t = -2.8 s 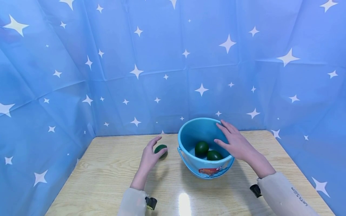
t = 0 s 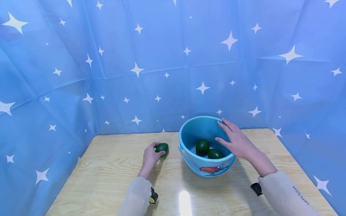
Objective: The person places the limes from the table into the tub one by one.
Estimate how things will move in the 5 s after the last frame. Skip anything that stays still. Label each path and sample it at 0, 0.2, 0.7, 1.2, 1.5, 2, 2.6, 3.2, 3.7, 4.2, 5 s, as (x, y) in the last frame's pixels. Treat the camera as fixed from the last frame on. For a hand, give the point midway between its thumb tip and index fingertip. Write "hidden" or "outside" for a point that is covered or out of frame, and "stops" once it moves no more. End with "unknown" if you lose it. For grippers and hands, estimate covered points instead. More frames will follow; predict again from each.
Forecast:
green lime: (162, 149) (162, 149) (162, 149) (165, 148) (166, 148) (165, 147) (166, 145) (167, 142) (168, 139) (167, 137) (171, 134)
left hand: (167, 147) (166, 147) (167, 147) (168, 147) (169, 147) (169, 145) (169, 143) (170, 139) (170, 136) (170, 134) (173, 132)

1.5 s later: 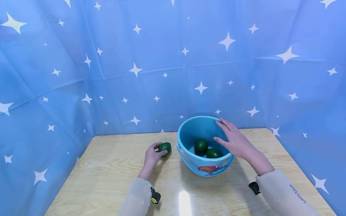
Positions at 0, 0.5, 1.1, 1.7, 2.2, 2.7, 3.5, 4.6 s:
green lime: (165, 148) (164, 147) (165, 144) (165, 141) (166, 138) (165, 136) (169, 134) hidden
left hand: (168, 147) (167, 145) (168, 143) (168, 139) (168, 136) (168, 134) (171, 132) unknown

